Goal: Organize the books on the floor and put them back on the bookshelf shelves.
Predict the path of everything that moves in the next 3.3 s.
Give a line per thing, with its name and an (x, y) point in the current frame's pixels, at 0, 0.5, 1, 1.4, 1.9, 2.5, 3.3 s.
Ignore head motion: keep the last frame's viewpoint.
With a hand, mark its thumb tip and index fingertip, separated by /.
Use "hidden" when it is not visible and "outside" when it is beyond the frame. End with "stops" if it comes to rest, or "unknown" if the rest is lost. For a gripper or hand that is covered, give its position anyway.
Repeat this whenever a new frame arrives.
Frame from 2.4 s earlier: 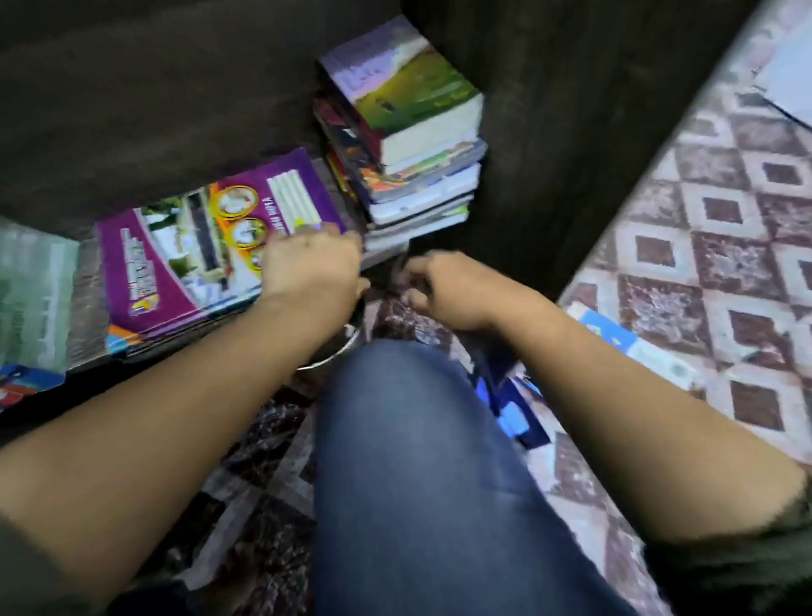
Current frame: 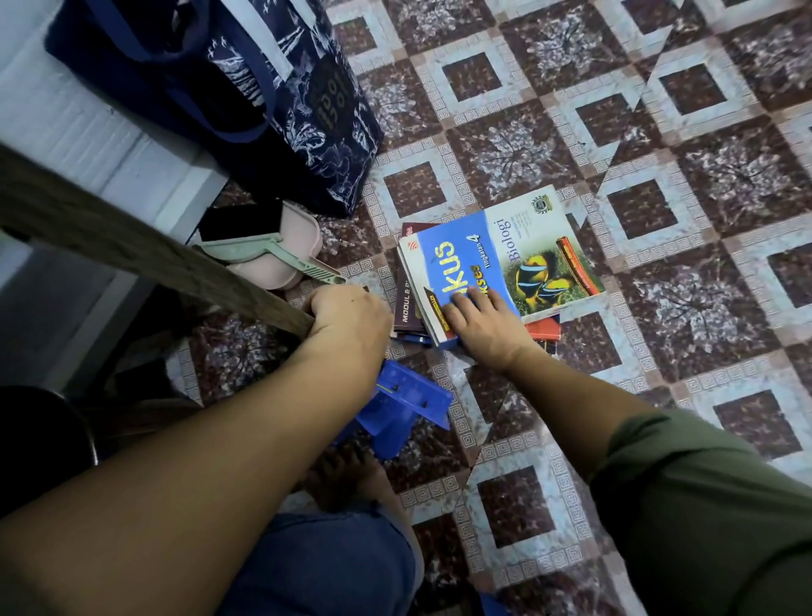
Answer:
pair of blue and white Biologi and Kimia books: (501, 263) (524, 245) (521, 262) (589, 333) hidden hidden hidden
right hand: (472, 358)/(467, 319) (454, 220)/(446, 171) (533, 258)/(529, 233) (503, 330)/(503, 317) (600, 485)/(589, 401) unknown

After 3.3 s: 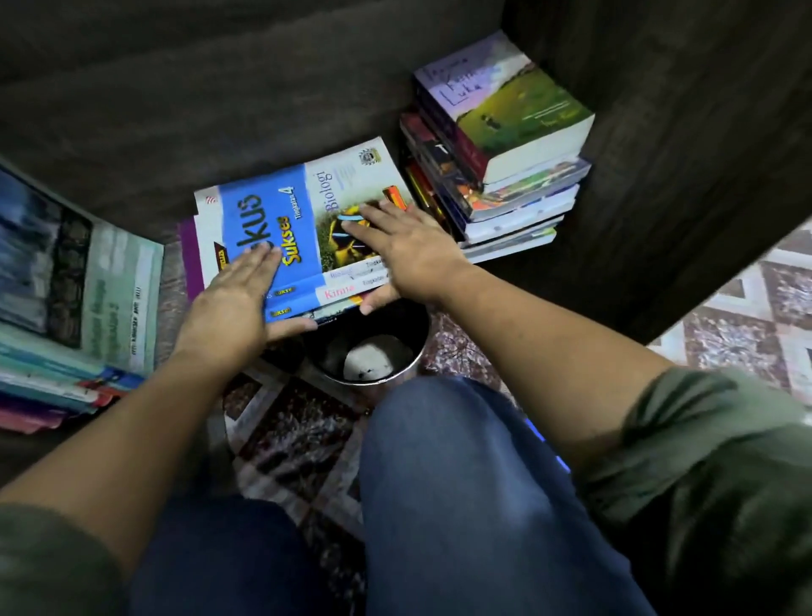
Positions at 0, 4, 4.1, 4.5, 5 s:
pair of blue and white Biologi and Kimia books: (304, 235) hidden hidden hidden (275, 307)
orange Matematik workbook: hidden (713, 409) (709, 422) (759, 476) outside
pair of blue and white Fizik and Kimia books: hidden (694, 422) (688, 430) (739, 481) outside
right hand: (361, 311)/(348, 220) (701, 417)/(710, 397) (683, 432)/(702, 410) (721, 465)/(732, 440) outside

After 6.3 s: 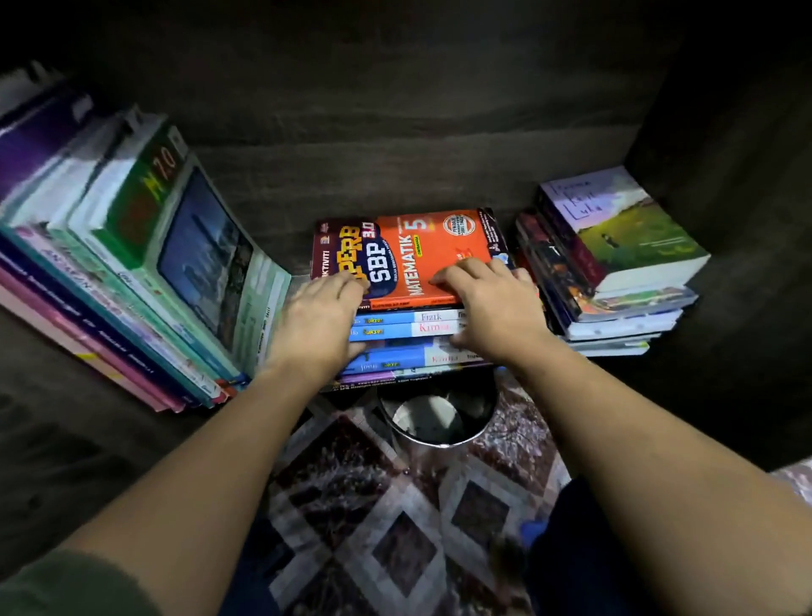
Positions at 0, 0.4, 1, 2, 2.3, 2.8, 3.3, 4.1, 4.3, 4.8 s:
orange Matematik workbook: (409, 258) (415, 267) (423, 259) (412, 261) (379, 223) (95, 238) (71, 280) (92, 272) stops
black Hot Tips book: (409, 309) (398, 322) (388, 318) (304, 270) (304, 270) (304, 270) (383, 275) (411, 276) (405, 276) (138, 180)
pair of blue and white Fizik and Kimia books: (416, 324) (418, 337) (417, 334) (343, 341) stops
bunch of green, purple and pink textbooks: (146, 260) (146, 260) (146, 260) (51, 257) (37, 255) outside outside (36, 255) (19, 254) (23, 256)
left hand: (376, 350)/(363, 281) (395, 354)/(374, 284) (385, 354)/(365, 267) (155, 296)/(51, 186) (83, 273)/(44, 198) (80, 274)/(24, 203) (166, 256)/(114, 194) (192, 294)/(130, 202) (194, 299)/(98, 181) (127, 317)/(35, 183)
right hand: (440, 338)/(434, 273) (429, 354)/(434, 276) (409, 334)/(411, 270) (364, 290)/(378, 273) (382, 208)/(384, 204) (182, 265)/(178, 230) (349, 351)/(327, 298) (370, 331)/(373, 295) (367, 308)/(362, 289) (272, 187)/(267, 154)

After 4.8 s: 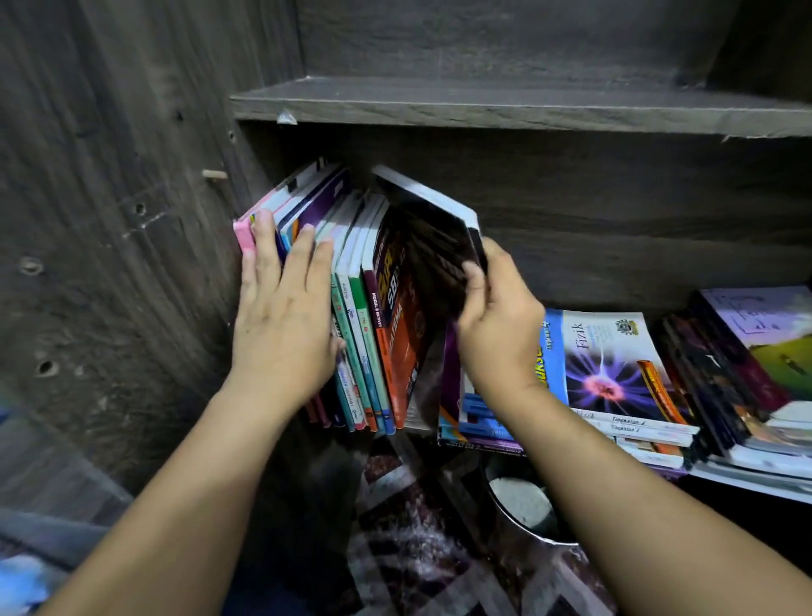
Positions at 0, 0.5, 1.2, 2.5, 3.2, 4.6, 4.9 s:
pair of blue and white Biologi and Kimia books: (628, 451) (628, 451) (628, 451) (628, 451) (628, 451) (585, 384) (599, 373)
black Hot Tips book: (438, 260) (399, 281) (407, 319) stops
pair of blue and white Fizik and Kimia books: (584, 371) (584, 371) (575, 373) (541, 340) (412, 294) (442, 318) (432, 314)
thin purple workbooks: (450, 375) (450, 375) (450, 375) (450, 375) (450, 375) (450, 375) (572, 392)
black Science workbooks: (482, 447) (482, 447) (482, 447) (482, 447) (482, 447) (482, 447) (536, 391)
left hand: (334, 343)/(317, 240) (323, 327)/(315, 244) (374, 305)/(352, 258) (344, 304)/(329, 239) (316, 305)/(299, 247) (431, 303)/(402, 258) (411, 303)/(392, 258)
right hand: (478, 265)/(477, 240) (396, 303)/(394, 275) (487, 423)/(478, 354) (491, 328)/(498, 267) (393, 273)/(417, 244) (494, 454)/(479, 376) (516, 411)/(526, 338)

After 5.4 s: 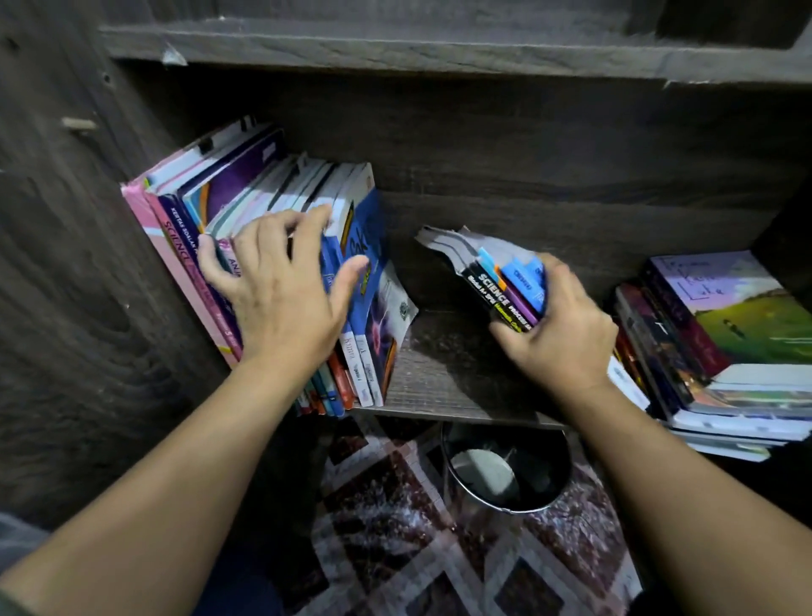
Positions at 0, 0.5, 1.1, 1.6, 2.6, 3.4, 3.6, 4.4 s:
pair of blue and white Biologi and Kimia books: (539, 298) (457, 249) (401, 295) (403, 294) (401, 290) (405, 299) (409, 305) (421, 336)
pair of blue and white Fizik and Kimia books: (363, 290) (333, 300) (333, 300) (333, 300) (333, 300) (333, 300) (333, 300) hidden
thin purple workbooks: (518, 298) (432, 241) (376, 288) (376, 288) (375, 284) (373, 290) (373, 290) (378, 319)
black Science workbooks: (501, 302) (407, 217) (344, 278) (352, 279) (349, 278) (356, 293) (348, 344) hidden
bunch of green, purple and pink textbooks: (247, 260) (238, 249) (230, 260) (237, 261) (234, 261) (196, 276) stops
left hand: (350, 249)/(317, 213) (295, 251)/(296, 221) (278, 247)/(267, 209) (300, 254)/(278, 220) (308, 273)/(242, 210) (338, 245)/(338, 213) (335, 273)/(310, 281) (229, 401)/(194, 209)
right hand: (493, 319)/(532, 256) (397, 245)/(467, 207) (369, 381)/(417, 287) (377, 404)/(426, 316) (377, 396)/(417, 310) (404, 313)/(383, 218) (409, 300)/(385, 217) (322, 309)/(313, 179)

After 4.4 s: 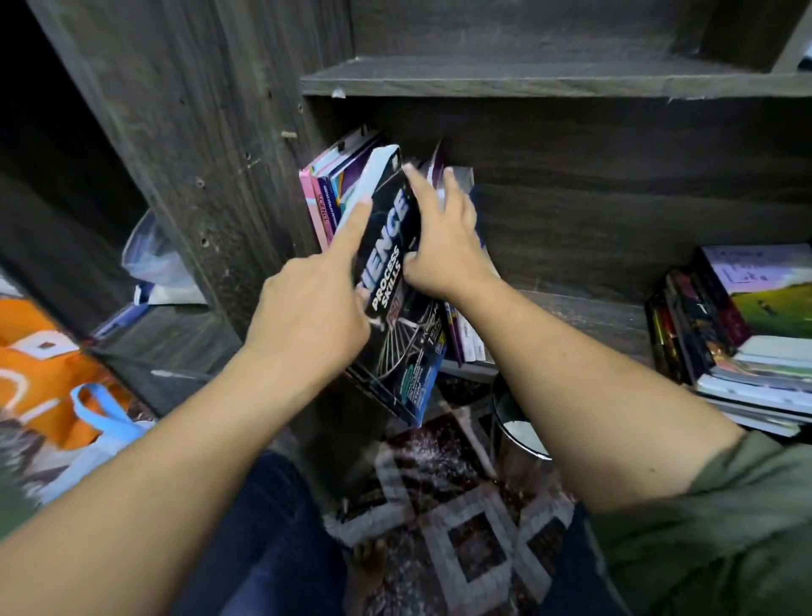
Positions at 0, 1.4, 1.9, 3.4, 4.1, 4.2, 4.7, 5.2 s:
pair of blue and white Biologi and Kimia books: (472, 260) (455, 250) (458, 254) (489, 245) (468, 258) stops
thin purple workbooks: (447, 260) (434, 258) (436, 260) (467, 238) (446, 249) stops
black Science workbooks: (393, 292) (314, 345) (328, 348) (356, 241) (361, 270) (360, 263) (356, 261) (352, 231)
bunch of green, purple and pink textbooks: (343, 203) (356, 237) (364, 240) (414, 257) (383, 238) (383, 235) (375, 236) (376, 227)
left hand: (365, 284)/(363, 179) (302, 305)/(297, 219) (314, 306)/(307, 222) (348, 174)/(361, 117) (349, 183)/(348, 171) (366, 187)/(351, 160) (401, 227)/(337, 175) (453, 189)/(439, 167)
right hand: (410, 255)/(412, 169) (342, 221)/(389, 181) (338, 223)/(391, 166) (389, 225)/(432, 193) (438, 326)/(480, 248) (448, 344)/(483, 258) (451, 344)/(483, 277) (443, 336)/(480, 268)

